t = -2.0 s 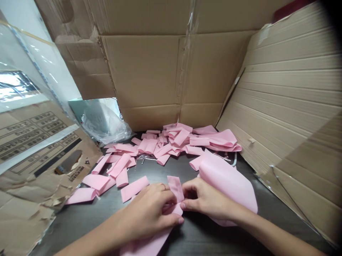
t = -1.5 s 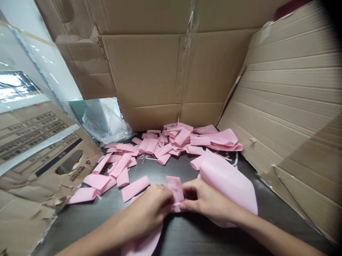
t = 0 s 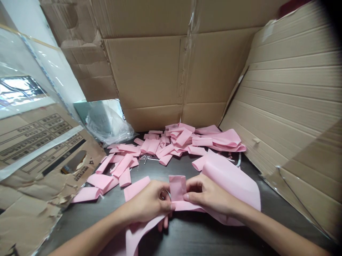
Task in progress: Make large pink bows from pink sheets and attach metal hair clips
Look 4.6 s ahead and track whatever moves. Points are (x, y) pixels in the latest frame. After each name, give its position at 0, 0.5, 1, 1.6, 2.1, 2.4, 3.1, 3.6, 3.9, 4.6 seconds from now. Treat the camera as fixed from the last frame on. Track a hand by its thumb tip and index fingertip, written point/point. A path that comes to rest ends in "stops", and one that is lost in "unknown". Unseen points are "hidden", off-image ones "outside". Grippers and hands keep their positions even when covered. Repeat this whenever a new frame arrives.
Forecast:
left hand: (177, 209)/(177, 208) (178, 211)/(181, 207) (177, 213)/(173, 217) (177, 215)/(173, 216) (175, 213)/(174, 212) (174, 211)/(172, 209) (178, 209)/(175, 206) (174, 199)/(166, 206) (175, 202)/(167, 209) (178, 203)/(179, 210)
right hand: (186, 199)/(190, 202) (189, 202)/(191, 205) (187, 206)/(189, 207) (185, 215)/(183, 203) (188, 206)/(191, 207) (186, 203)/(190, 204) (185, 203)/(189, 207) (183, 205)/(188, 209) (182, 205)/(186, 208) (181, 204)/(188, 210)

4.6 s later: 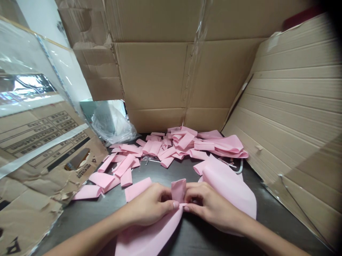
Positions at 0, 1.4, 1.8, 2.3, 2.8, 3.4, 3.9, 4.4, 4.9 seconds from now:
large pink sheet: (181, 207) (179, 206) (179, 207) (181, 205) (181, 199) (181, 198) (181, 199) (180, 201) (182, 207)
small folded pink strip: (178, 191) (178, 194) (179, 195) (180, 193) (181, 190) (181, 187) (181, 189) (180, 192) (180, 169)
left hand: (180, 205)/(180, 213) (186, 213)/(180, 218) (188, 216)/(179, 217) (191, 207)/(183, 215) (182, 202)/(174, 192) (185, 199)/(185, 198) (187, 201)/(187, 201) (181, 206)/(190, 204) (180, 208)/(187, 205)
right hand: (182, 207)/(189, 213) (182, 209)/(190, 213) (184, 211)/(191, 212) (184, 207)/(191, 209) (183, 202)/(192, 203) (182, 201)/(190, 202) (184, 201)/(190, 203) (187, 203)/(190, 203) (188, 192)/(181, 176)

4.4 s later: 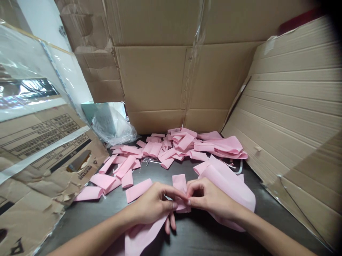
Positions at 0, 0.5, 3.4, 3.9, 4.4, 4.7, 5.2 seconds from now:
small folded pink strip: (181, 193) (181, 170) (188, 163) stops
left hand: (181, 206)/(190, 205) (180, 209)/(187, 206) (183, 209)/(183, 211) (182, 207)/(181, 209) (182, 204)/(178, 210) (181, 206)/(177, 210) (177, 203)/(173, 213)
right hand: (187, 204)/(190, 204) (188, 193)/(182, 177) unknown

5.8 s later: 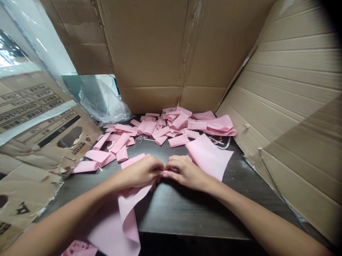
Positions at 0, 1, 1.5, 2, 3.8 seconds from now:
large pink sheet: (165, 174) (171, 170) (170, 169) (170, 170) (165, 185)
pink bow loop: (214, 124) (214, 124) (205, 90) hidden (154, 150)
pink bow loop: hidden hidden (199, 100) (192, 108) (192, 108)
left hand: (164, 173)/(161, 182) (202, 119)/(201, 118) (202, 94)/(203, 94) unknown
right hand: (163, 174)/(167, 174) (173, 172)/(167, 176) (173, 171)/(169, 175) (173, 171)/(170, 175) (167, 185)/(162, 191)

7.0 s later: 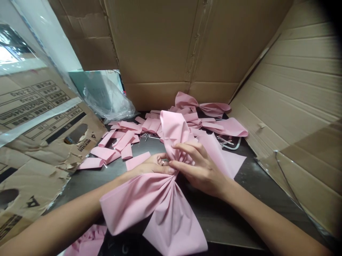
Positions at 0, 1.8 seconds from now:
right hand: (182, 165)/(171, 165) (154, 131)/(149, 136)

